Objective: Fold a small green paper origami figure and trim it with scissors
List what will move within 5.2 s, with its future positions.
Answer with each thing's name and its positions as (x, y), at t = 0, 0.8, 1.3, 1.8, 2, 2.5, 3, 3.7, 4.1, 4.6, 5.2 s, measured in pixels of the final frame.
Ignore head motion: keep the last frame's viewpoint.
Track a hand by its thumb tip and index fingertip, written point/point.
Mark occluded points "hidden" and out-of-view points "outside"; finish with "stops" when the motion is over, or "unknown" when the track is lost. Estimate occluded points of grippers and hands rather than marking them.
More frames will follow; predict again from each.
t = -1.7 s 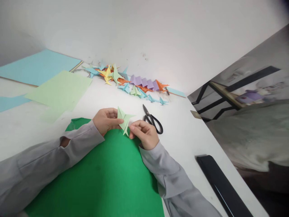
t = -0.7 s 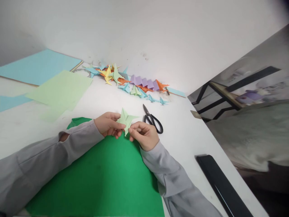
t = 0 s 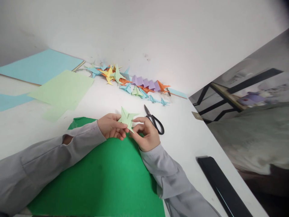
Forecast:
left hand: (132, 127)/(128, 126) (132, 124)/(125, 125) (129, 119)/(127, 107) (132, 127)/(131, 122) (131, 127)/(130, 122) (131, 123)/(130, 123) (131, 123)/(130, 123) (130, 121)/(127, 122) (129, 120)/(127, 121) stops
right hand: (130, 130)/(132, 122) (130, 129)/(127, 128) (131, 127)/(131, 126) (130, 127)/(132, 124) (131, 124)/(132, 124) (134, 122)/(136, 124) (132, 122)/(133, 123) stops

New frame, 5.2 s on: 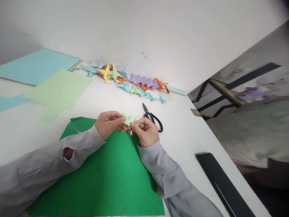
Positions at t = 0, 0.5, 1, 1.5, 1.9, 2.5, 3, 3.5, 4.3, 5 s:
left hand: (129, 119)/(126, 120) (132, 124)/(125, 123) (130, 124)/(124, 122) (130, 127)/(124, 122) (130, 123)/(125, 121) (132, 126)/(127, 121) (132, 125)/(129, 121) (133, 129)/(129, 122) (132, 127)/(129, 121) (133, 132)/(129, 124)
right hand: (130, 123)/(134, 124) (129, 124)/(133, 124) (128, 124)/(133, 125) (128, 124)/(133, 123) (129, 125)/(133, 119) (130, 125)/(134, 119) (131, 125)/(135, 118) (131, 128)/(134, 118) (133, 125)/(133, 115) (129, 129)/(130, 118)

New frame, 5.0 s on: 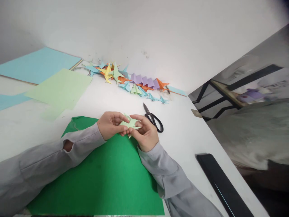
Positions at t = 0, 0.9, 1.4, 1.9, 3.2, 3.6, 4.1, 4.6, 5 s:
light green origami figure: (131, 124) (130, 122) (129, 119) (129, 118) (130, 115) stops
left hand: (133, 131)/(129, 123) (131, 128)/(128, 121) (128, 120)/(127, 118) (127, 119)/(127, 117) (132, 124)/(129, 120) (131, 124)/(131, 122) (131, 122)/(130, 122) stops
right hand: (128, 128)/(130, 117) (130, 127)/(131, 117) (131, 125)/(134, 119) (128, 125)/(134, 125) (130, 124)/(131, 124) (131, 123)/(132, 123) (130, 125)/(132, 123) (132, 122)/(134, 122) (132, 121)/(133, 123)

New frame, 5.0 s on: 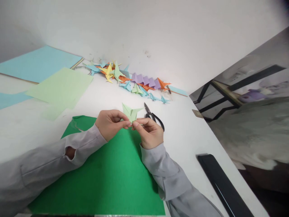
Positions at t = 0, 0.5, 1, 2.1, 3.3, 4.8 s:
left hand: (132, 123)/(130, 122) (132, 122)/(128, 121) (132, 122)/(127, 121) (133, 121)/(126, 118) (135, 126)/(122, 116) (131, 124)/(120, 112)
right hand: (133, 122)/(135, 123) (133, 122)/(136, 124) (131, 123)/(135, 124) (131, 123)/(136, 126) (130, 127)/(137, 126) (131, 125)/(132, 127)

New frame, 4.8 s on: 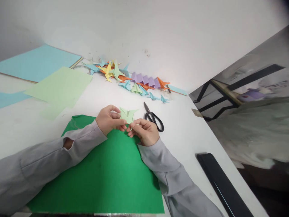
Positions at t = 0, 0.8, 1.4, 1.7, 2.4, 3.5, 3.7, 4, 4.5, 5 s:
light green origami figure: (128, 116) (127, 118) (127, 117) (126, 118) (128, 120) (129, 122) (130, 122) (131, 123) (129, 120) (128, 121)
left hand: (131, 122)/(119, 111) (130, 126)/(121, 112) (130, 124)/(121, 111) (130, 125)/(122, 111) (128, 117)/(122, 106) (132, 123)/(129, 120) (131, 123)/(132, 119) (132, 135)/(137, 120) (135, 125)/(134, 125) (134, 121)/(130, 125)
right hand: (130, 123)/(131, 125) (128, 127)/(128, 128) (130, 126)/(128, 126) (128, 125)/(128, 128) (136, 118)/(131, 126) (129, 125)/(133, 126) (131, 124)/(133, 123) (134, 124)/(136, 121) (133, 123)/(133, 122) (129, 126)/(131, 126)

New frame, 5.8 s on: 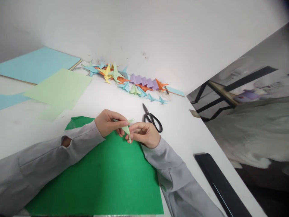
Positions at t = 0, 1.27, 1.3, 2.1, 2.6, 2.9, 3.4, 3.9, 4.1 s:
light green origami figure: (126, 128) (125, 121) (125, 121) (123, 121) (124, 120) (126, 121) (128, 131) (131, 128) (131, 127)
left hand: (133, 124)/(129, 126) (130, 125)/(126, 121) (130, 126)/(126, 121) (132, 127)/(125, 123) (131, 126)/(125, 122) (130, 121)/(124, 117) (133, 131)/(130, 121) (130, 122)/(127, 121) (127, 117)/(128, 115)
right hand: (128, 137)/(128, 132) (125, 129)/(126, 130) (125, 129)/(126, 130) (125, 129)/(124, 134) (126, 127)/(125, 131) (128, 125)/(128, 130) (130, 125)/(133, 128) (134, 123)/(137, 127) (135, 122)/(137, 125)

